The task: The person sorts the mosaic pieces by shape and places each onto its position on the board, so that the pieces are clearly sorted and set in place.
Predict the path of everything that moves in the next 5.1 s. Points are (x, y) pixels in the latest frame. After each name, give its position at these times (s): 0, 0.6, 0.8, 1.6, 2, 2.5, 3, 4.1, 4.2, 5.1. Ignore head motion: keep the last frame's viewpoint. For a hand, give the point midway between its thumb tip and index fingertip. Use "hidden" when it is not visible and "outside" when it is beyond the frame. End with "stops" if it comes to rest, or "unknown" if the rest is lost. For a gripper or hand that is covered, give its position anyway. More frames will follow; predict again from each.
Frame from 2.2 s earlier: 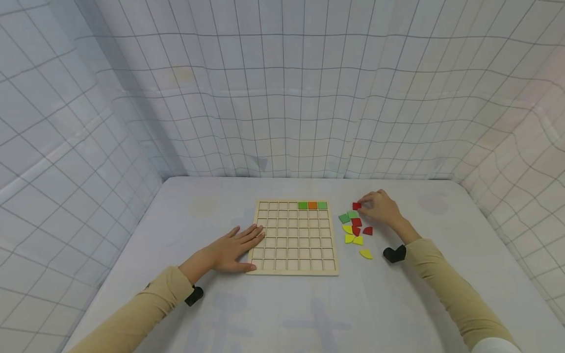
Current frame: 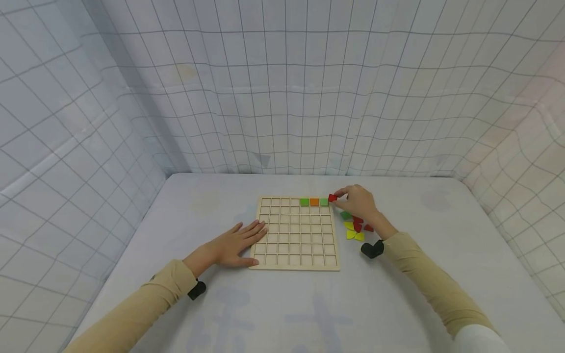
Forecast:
red square tile: (332, 198) (314, 198) (310, 197) (296, 199) stops
right hand: (325, 199) (307, 199) (302, 199) (288, 200) (287, 201) (287, 202) (288, 202) (314, 200) (317, 200) (341, 205)

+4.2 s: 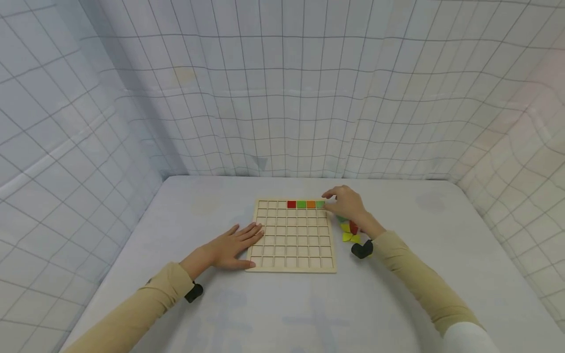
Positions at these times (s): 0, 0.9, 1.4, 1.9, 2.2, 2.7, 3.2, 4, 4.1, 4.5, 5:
right hand: (314, 202) (338, 207) (345, 212) (348, 220) (349, 221) (349, 223) (349, 223) (350, 223) (352, 222) (353, 218) (345, 212)

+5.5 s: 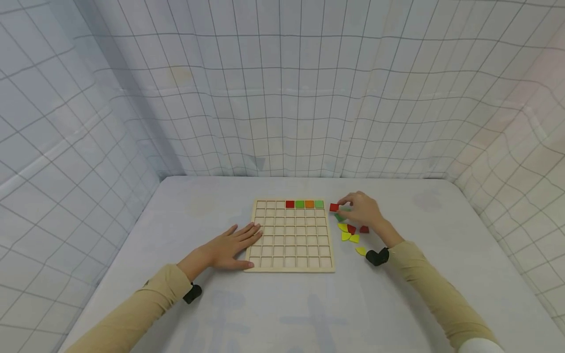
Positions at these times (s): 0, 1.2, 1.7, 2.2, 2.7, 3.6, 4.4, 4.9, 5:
red square tile: (334, 208) (307, 205) (296, 206) (287, 206) (282, 203) stops
right hand: (329, 209) (301, 206) (291, 206) (282, 206) (276, 204) (274, 204) (281, 201) (294, 199) (297, 200)

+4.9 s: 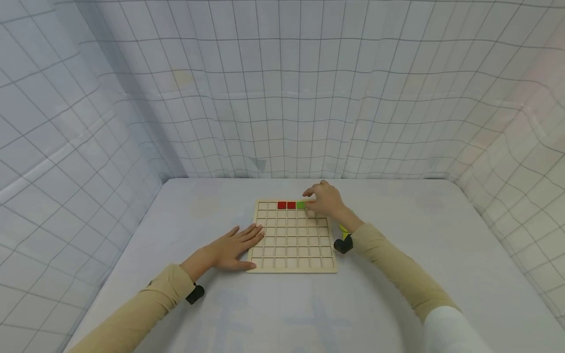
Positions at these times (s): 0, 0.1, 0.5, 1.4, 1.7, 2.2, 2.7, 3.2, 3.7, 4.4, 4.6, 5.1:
right hand: (295, 201) (298, 201) (310, 200) (334, 204) (339, 207) (344, 212) (345, 214) (344, 215) (344, 215) (345, 216) (345, 215) (340, 210)

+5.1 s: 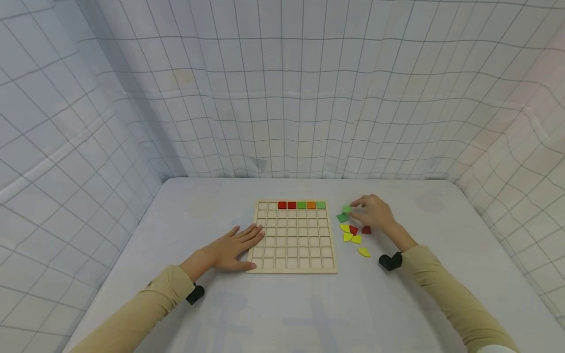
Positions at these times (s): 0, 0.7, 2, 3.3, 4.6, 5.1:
light green square tile: (347, 209) (323, 206) (292, 205) (273, 204) stops
right hand: (341, 211) (318, 208) (286, 206) (267, 204) (266, 205) (275, 204)

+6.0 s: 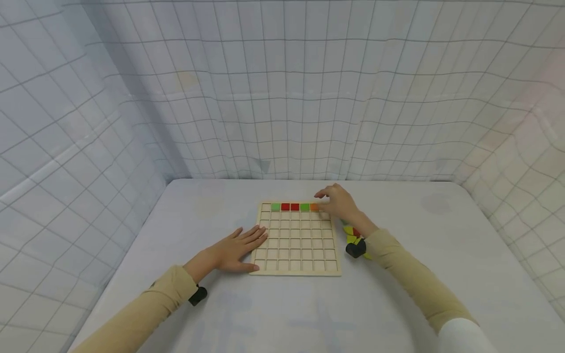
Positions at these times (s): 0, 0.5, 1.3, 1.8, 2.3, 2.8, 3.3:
right hand: (306, 202) (320, 206) (336, 216) (342, 221) stops

